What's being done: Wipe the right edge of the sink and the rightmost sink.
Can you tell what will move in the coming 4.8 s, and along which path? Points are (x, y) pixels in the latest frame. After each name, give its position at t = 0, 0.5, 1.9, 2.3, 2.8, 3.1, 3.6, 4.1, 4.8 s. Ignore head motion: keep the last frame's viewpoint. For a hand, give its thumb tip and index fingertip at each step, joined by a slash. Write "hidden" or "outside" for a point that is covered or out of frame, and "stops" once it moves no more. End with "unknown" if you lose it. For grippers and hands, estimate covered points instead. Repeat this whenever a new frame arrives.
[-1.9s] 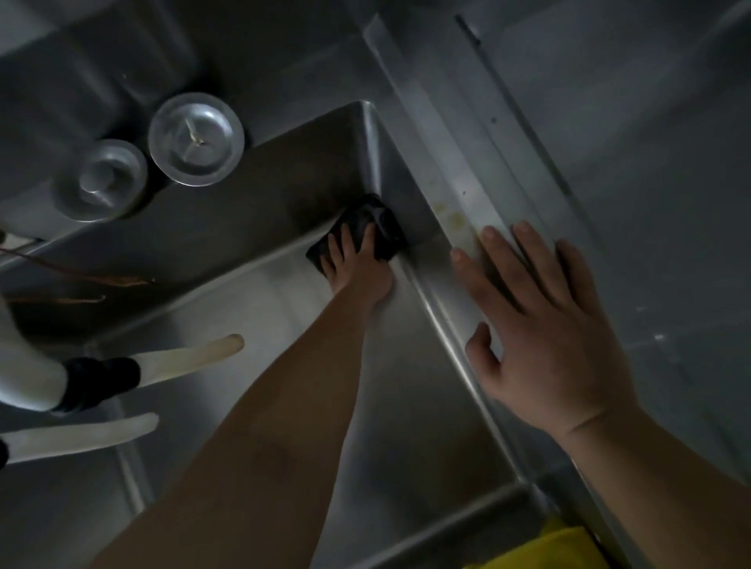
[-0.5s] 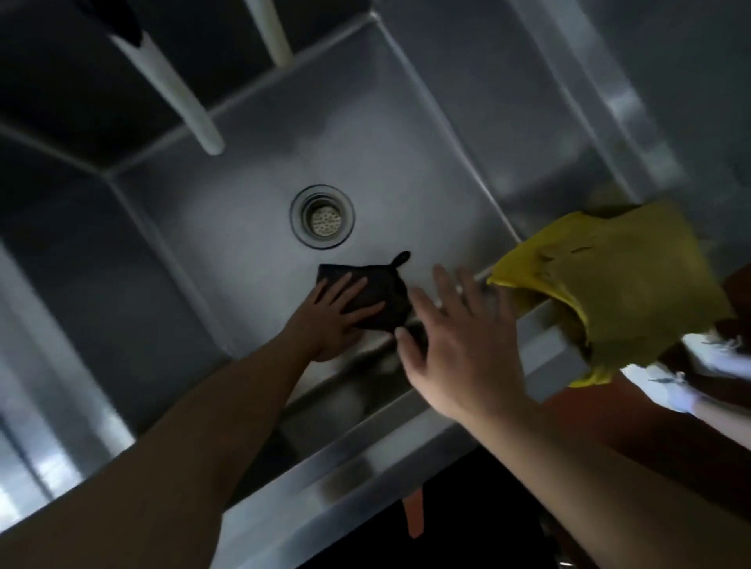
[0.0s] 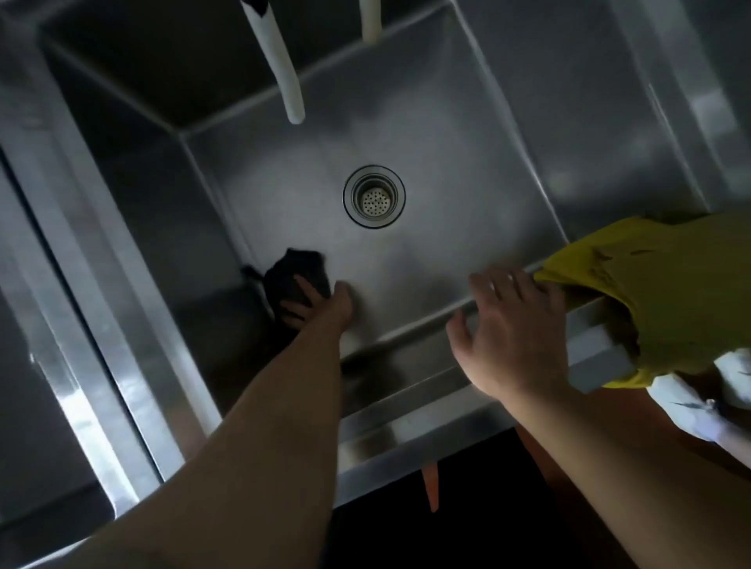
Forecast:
dark grey cloth with yellow underside: (293, 283) (313, 265) (395, 266) (377, 272) (656, 260) outside outside outside outside
left hand: (341, 281)/(300, 283) (366, 239)/(318, 262) (392, 265)/(402, 242) (360, 287)/(371, 223) (679, 352)/(718, 121) (550, 256)/(478, 188) (477, 329)/(434, 305) (470, 330)/(437, 306) (391, 438)/(342, 403)
right hand: (460, 312)/(476, 289) (457, 313)/(477, 286) (455, 311)/(476, 284) (485, 304)/(496, 270) (654, 240)/(608, 240) outside (635, 58)/outside outside outside

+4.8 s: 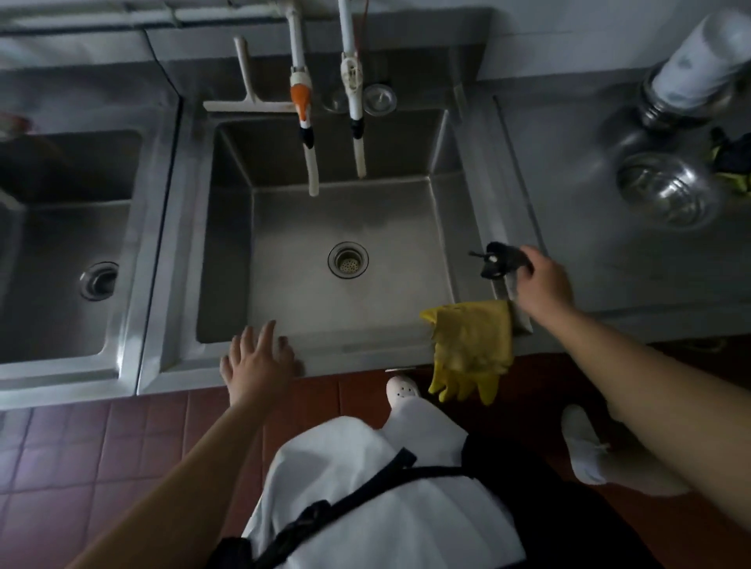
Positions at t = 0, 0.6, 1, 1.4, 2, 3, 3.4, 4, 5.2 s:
dark grey cloth with yellow underside: (503, 260) (307, 362) (252, 363) (295, 349) (191, 355) (157, 254) (171, 173) (172, 286) (303, 234)
left hand: (284, 345)/(268, 322) (210, 471)/(177, 427) (175, 489)/(135, 444) (177, 416)/(134, 382) (146, 441)/(109, 401) (111, 301)/(122, 280) (86, 322)/(84, 287) (149, 295)/(162, 270) (280, 257)/(285, 178)
right hand: (521, 264)/(514, 248) (308, 389)/(285, 367) (257, 383)/(233, 367) (301, 370)/(276, 353) (204, 378)/(169, 363) (136, 287)/(139, 260) (164, 191)/(169, 167) (188, 292)/(181, 276) (311, 224)/(311, 212)

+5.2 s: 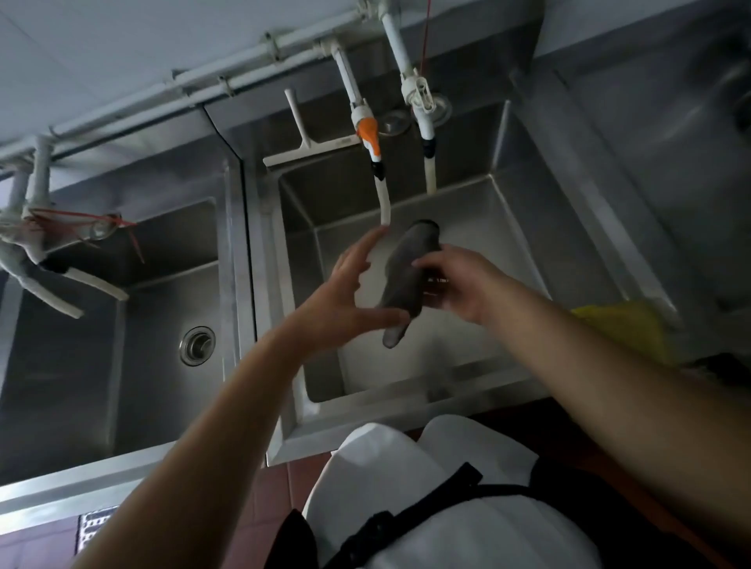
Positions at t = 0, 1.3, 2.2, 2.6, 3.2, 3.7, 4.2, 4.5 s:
dark grey cloth with yellow underside: (407, 278) (308, 364) (226, 403) (252, 416) (252, 435) (262, 431) (360, 361) (398, 305)
left hand: (403, 313)/(391, 227) (260, 353)/(274, 334) (150, 425)/(161, 410) (199, 400)/(216, 388) (200, 453)/(214, 426) (225, 441)/(223, 426) (311, 340)/(326, 320) (380, 279)/(391, 256)
right hand: (416, 266)/(410, 252) (361, 362)/(342, 343) (304, 375)/(289, 380) (310, 371)/(304, 380) (306, 431)/(306, 394) (305, 410)/(300, 402) (416, 394)/(394, 349) (399, 302)/(393, 293)

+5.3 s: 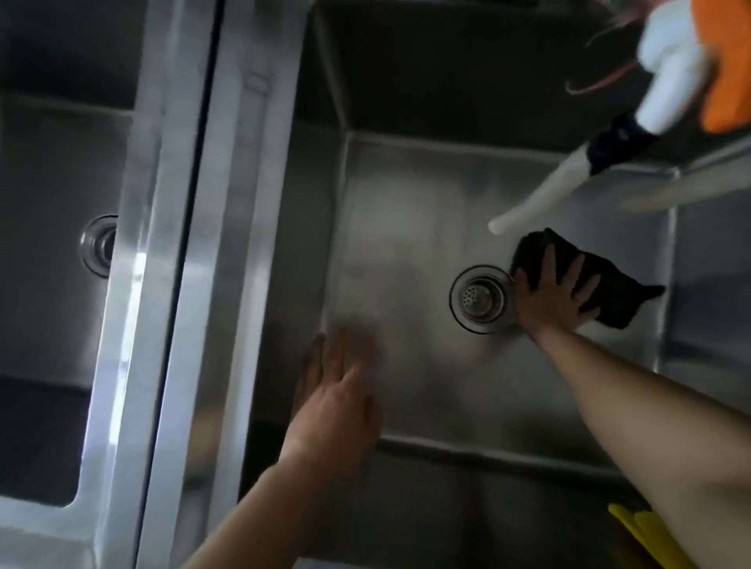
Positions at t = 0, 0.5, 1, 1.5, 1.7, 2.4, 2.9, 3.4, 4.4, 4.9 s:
dark grey cloth with yellow underside: (577, 277) (392, 184) (359, 373) (373, 378) (438, 390) (537, 385) (610, 382) (614, 397) (721, 368) outside
left hand: (372, 392)/(372, 327) (279, 333)/(246, 262) (277, 336)/(249, 258) (279, 335)/(251, 257) (276, 336)/(250, 258) (415, 383)/(435, 320) (421, 383)/(422, 338) (614, 406)/(571, 374) (715, 363)/(736, 337) outside
right hand: (515, 271)/(547, 251) (347, 217)/(354, 183) (370, 430)/(354, 405) (373, 396)/(373, 341) (444, 405)/(441, 349) (502, 364)/(552, 379) (581, 354)/(628, 376) outside outside outside

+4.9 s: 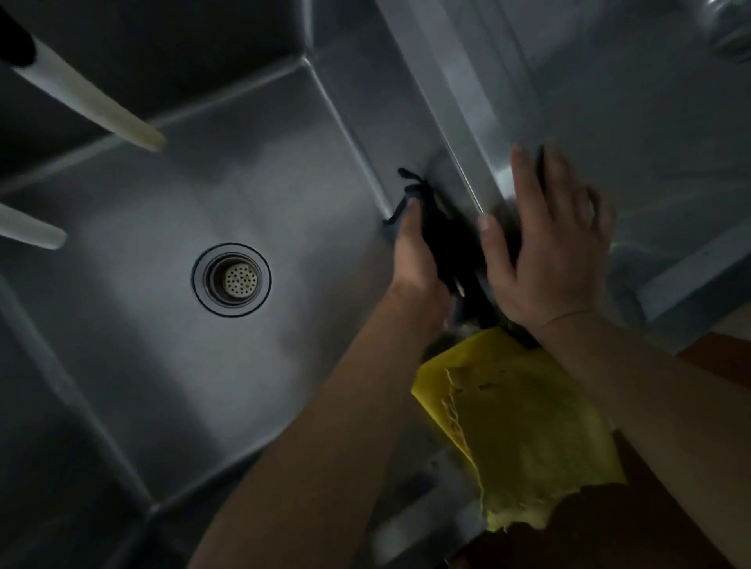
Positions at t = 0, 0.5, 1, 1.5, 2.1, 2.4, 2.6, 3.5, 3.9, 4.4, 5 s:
dark grey cloth with yellow underside: (437, 244) (425, 274) (402, 86) (418, 87) outside (463, 123) (460, 173) outside outside outside outside
left hand: (418, 198)/(464, 206) (425, 227)/(452, 259) (386, 26)/(429, 45) (425, 94)/(409, 47) (432, 45)/outside (488, 199)/(498, 138) (447, 251)/(482, 178) outside outside outside outside
right hand: (490, 209)/(527, 144) (494, 207)/(527, 146) (502, 206)/(524, 147) (505, 209)/(524, 151) (500, 211)/(516, 153) (510, 211)/(547, 144) (502, 233)/(553, 145) outside unknown

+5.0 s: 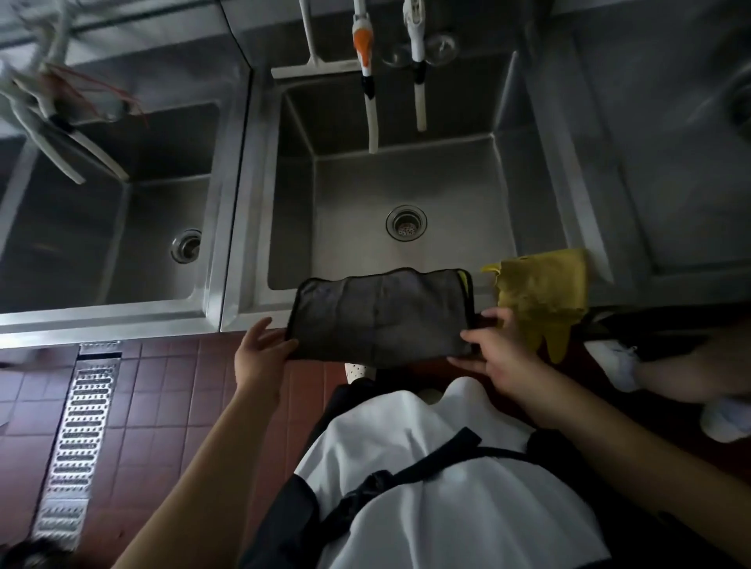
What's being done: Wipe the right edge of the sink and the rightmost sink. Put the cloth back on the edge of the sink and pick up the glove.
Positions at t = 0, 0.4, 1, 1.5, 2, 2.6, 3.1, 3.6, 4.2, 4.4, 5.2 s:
dark grey cloth with yellow underside: (380, 317) (376, 320) (359, 289) (408, 263) (365, 333) (330, 232) (327, 319) (241, 259) outside outside outside
left hand: (299, 345)/(274, 320) (291, 349)/(281, 338) (354, 208)/(339, 134) (323, 273)/(325, 256) (292, 310)/(305, 289) (274, 247)/(287, 225) (285, 335)/(299, 314) (197, 274)/(194, 256) outside outside outside
right hand: (459, 334)/(476, 314) (464, 331)/(444, 306) (361, 250)/(337, 233) (469, 201)/(449, 169) (419, 290)/(412, 278) (385, 242)/(388, 215) (372, 341)/(370, 321) (251, 222)/(235, 206) outside outside outside

